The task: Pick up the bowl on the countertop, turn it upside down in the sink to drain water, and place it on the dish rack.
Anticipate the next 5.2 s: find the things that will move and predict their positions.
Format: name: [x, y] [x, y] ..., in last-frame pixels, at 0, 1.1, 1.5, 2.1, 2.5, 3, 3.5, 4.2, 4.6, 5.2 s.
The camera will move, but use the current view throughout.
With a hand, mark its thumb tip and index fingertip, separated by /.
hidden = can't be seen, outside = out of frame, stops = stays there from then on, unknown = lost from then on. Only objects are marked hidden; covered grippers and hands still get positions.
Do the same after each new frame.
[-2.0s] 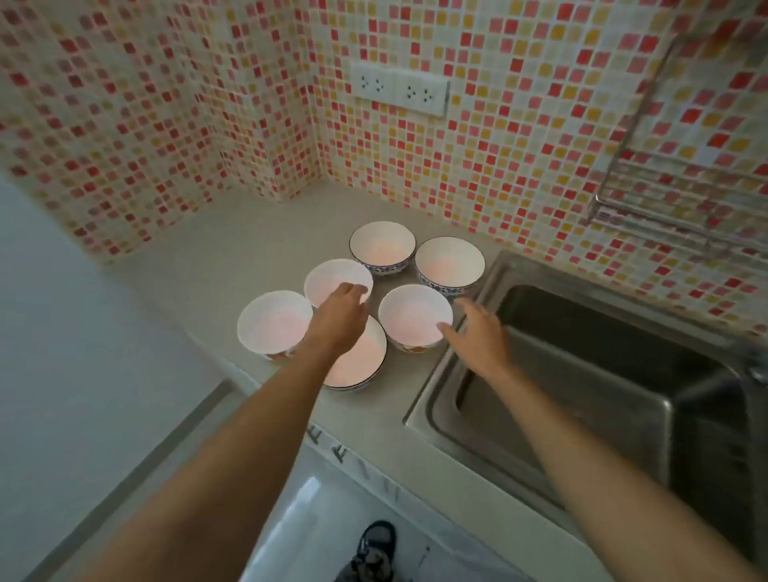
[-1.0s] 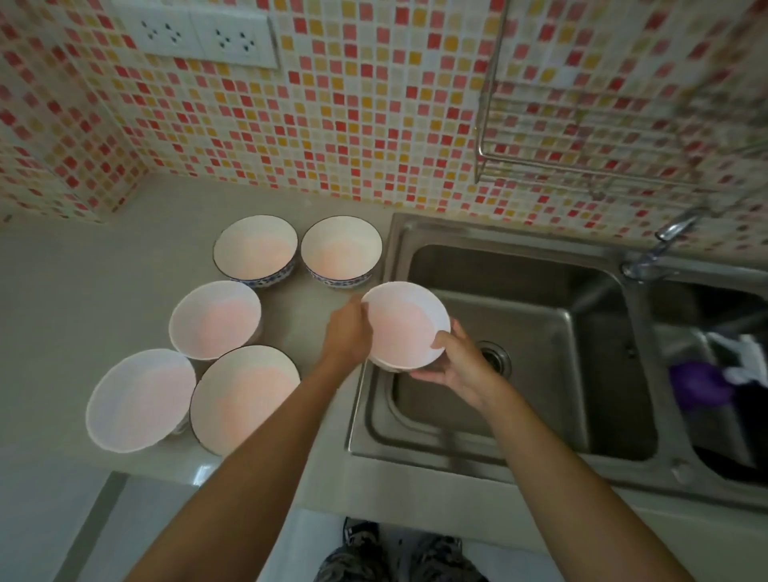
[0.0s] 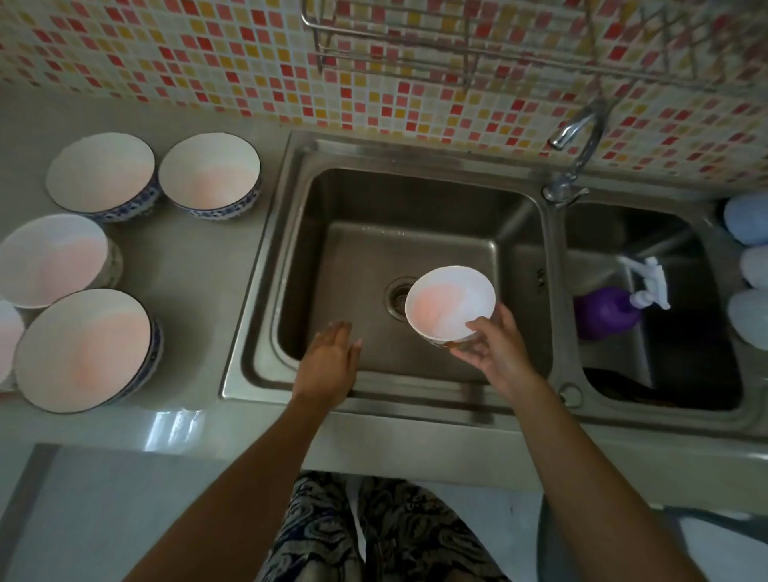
white bowl with cartoon print: [450, 306] [454, 309] [435, 318] [433, 320] [445, 301] [524, 156] outside [526, 16] [530, 24] [555, 15]
left hand: [359, 341]/[347, 323] [358, 341]/[341, 321] [358, 340]/[340, 321] [357, 343]/[339, 322] [372, 326]/[359, 296] [452, 60]/outside [435, 60]/outside [420, 41]/outside [419, 39]/outside [431, 50]/outside
right hand: [465, 326]/[479, 300] [440, 340]/[473, 284] [433, 362]/[458, 297] [451, 361]/[443, 313] [457, 310]/[468, 306] [658, 132]/[607, 147] outside [550, 56]/outside [553, 24]/outside [524, 37]/outside

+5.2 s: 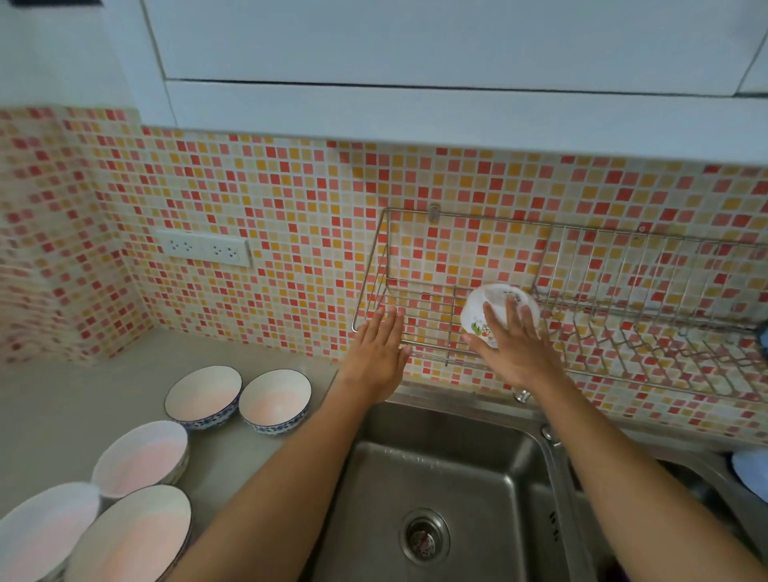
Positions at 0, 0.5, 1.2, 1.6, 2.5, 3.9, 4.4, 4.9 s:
white bowl with cartoon print: [142, 458] [142, 458] [129, 460] [126, 456] [235, 437] [434, 558] [418, 555] [415, 506]
left hand: [413, 345]/[402, 310] [292, 375]/[276, 340] [106, 451]/[105, 429] [95, 445]/[113, 433] [223, 408]/[240, 411] [348, 573]/[344, 557] [346, 579]/[344, 552] [348, 523]/[345, 490]
right hand: [469, 337]/[489, 302] [338, 370]/[354, 335] [144, 458]/[172, 455] [164, 457]/[169, 455] [265, 455]/[266, 447] outside/[463, 563] outside/[447, 546] [435, 517]/[460, 515]

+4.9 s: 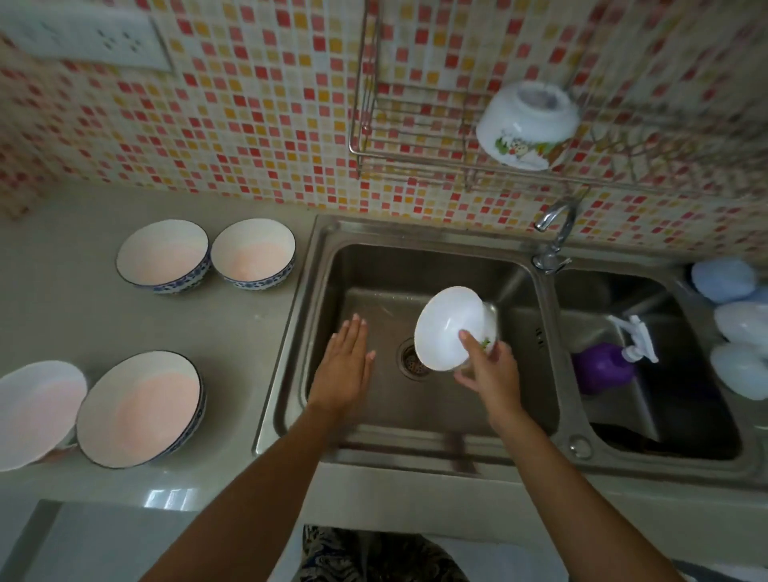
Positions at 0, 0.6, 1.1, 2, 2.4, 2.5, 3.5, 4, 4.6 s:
white bowl with cartoon print: [455, 328] [466, 155] [472, 71] [413, 104] [422, 103] stops
white bowl with red flower print: [38, 413] [38, 413] [38, 413] [38, 413] [38, 413] [38, 413] [38, 413] [38, 413] [35, 397]
left hand: [374, 347]/[362, 318] [389, 169]/[386, 117] [394, 158]/[384, 103] [390, 156]/[380, 104] [426, 129]/[407, 81] [444, 122]/[431, 73] [401, 159]/[403, 108] [6, 322]/[11, 295] outside
right hand: [460, 334]/[481, 330] [527, 134]/[498, 149] [479, 61]/[511, 56] [422, 129]/[423, 68] [480, 125]/[518, 78] [497, 126]/[542, 79] [468, 175]/[485, 146] [155, 317]/[153, 277] [83, 358]/[86, 361]

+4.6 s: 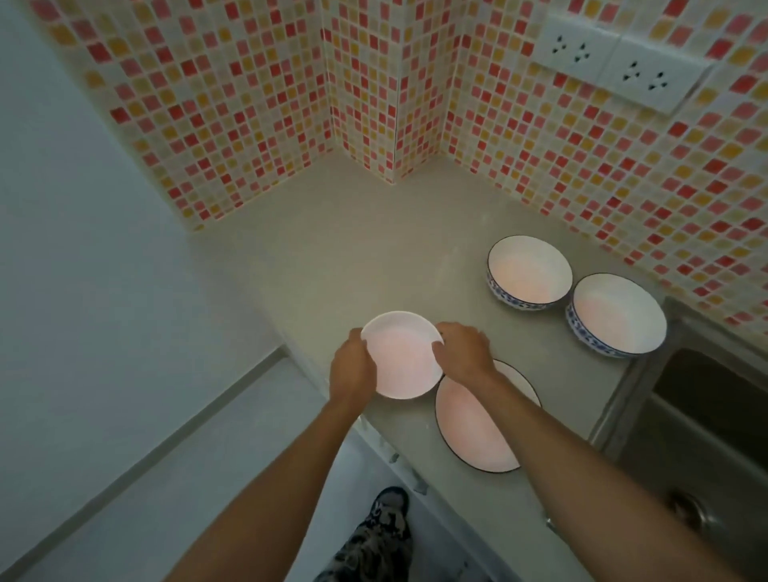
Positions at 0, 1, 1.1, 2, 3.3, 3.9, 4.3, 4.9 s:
white bowl with red flower print: [402, 355] [721, 445] [762, 492] outside outside outside outside outside
left hand: [360, 343]/[362, 334] [726, 393]/[722, 388] [760, 431]/[755, 416] [696, 567]/[673, 515] outside outside outside outside
right hand: [441, 345]/[439, 346] outside outside outside outside outside outside outside

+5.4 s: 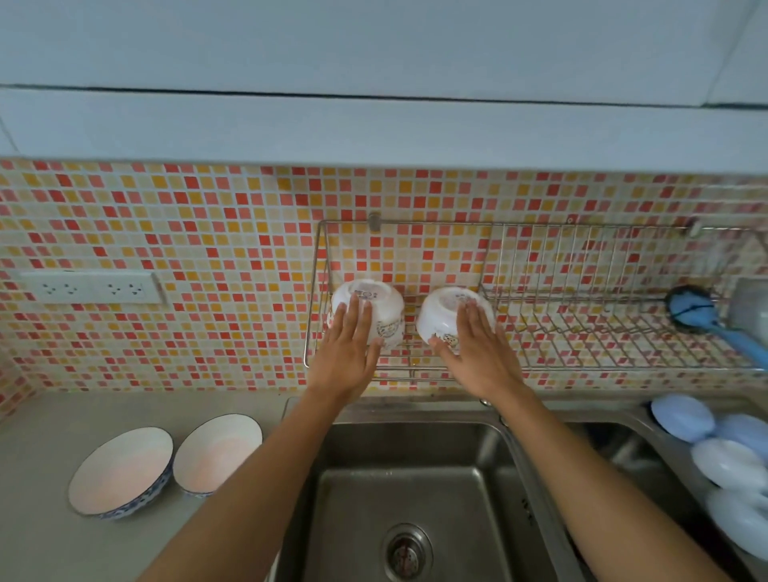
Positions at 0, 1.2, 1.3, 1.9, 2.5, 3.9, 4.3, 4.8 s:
blue-patterned ceramic bowl: outside outside outside outside outside [453, 556] [452, 560] [460, 565]
left hand: [381, 339]/[368, 299] [102, 568]/[80, 532] outside outside [248, 551]/[266, 534] outside stops
right hand: [435, 338]/[464, 302] [221, 564]/[233, 520] outside/[198, 559] outside outside outside/[485, 541] outside/[484, 546] outside/[478, 572]

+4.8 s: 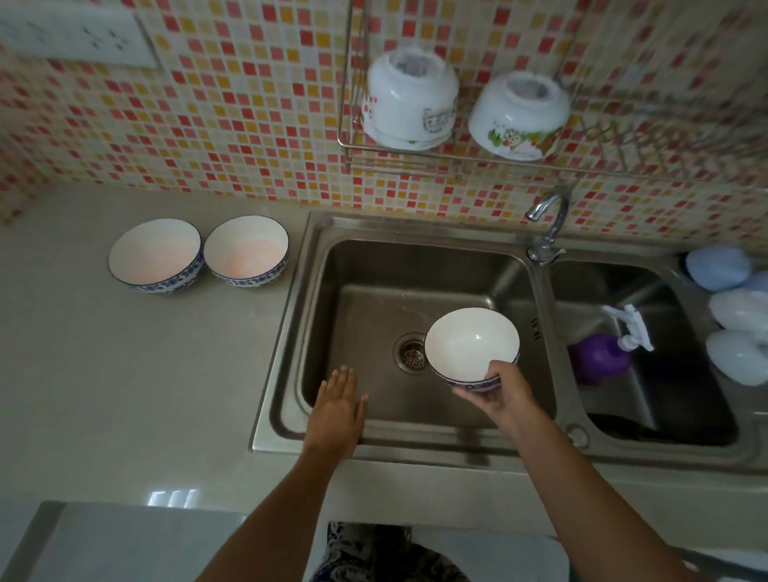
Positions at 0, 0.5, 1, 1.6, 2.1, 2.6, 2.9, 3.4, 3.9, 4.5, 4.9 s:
blue-patterned ceramic bowl: [472, 348] [498, 267] [628, 106] [619, 32] [522, 96] [507, 117] [518, 112] stops
left hand: [367, 391]/[351, 365] [405, 223]/[401, 178] [455, 146]/[437, 94] [465, 137]/[443, 86] [466, 135]/[444, 84] [467, 135]/[441, 88] [470, 115]/[437, 57] [470, 111]/[439, 58] [263, 218]/[241, 185] [219, 257]/[196, 233] [220, 239]/[218, 236]
right hand: [484, 375]/[485, 356] [519, 306]/[513, 277] [684, 126]/[661, 119] [593, 72]/outside [538, 127]/[570, 38] [527, 155]/[531, 76] [519, 129]/[543, 79] [527, 120]/[560, 77] [360, 231]/[363, 217] [272, 267]/[282, 250] [284, 284]/[290, 262]

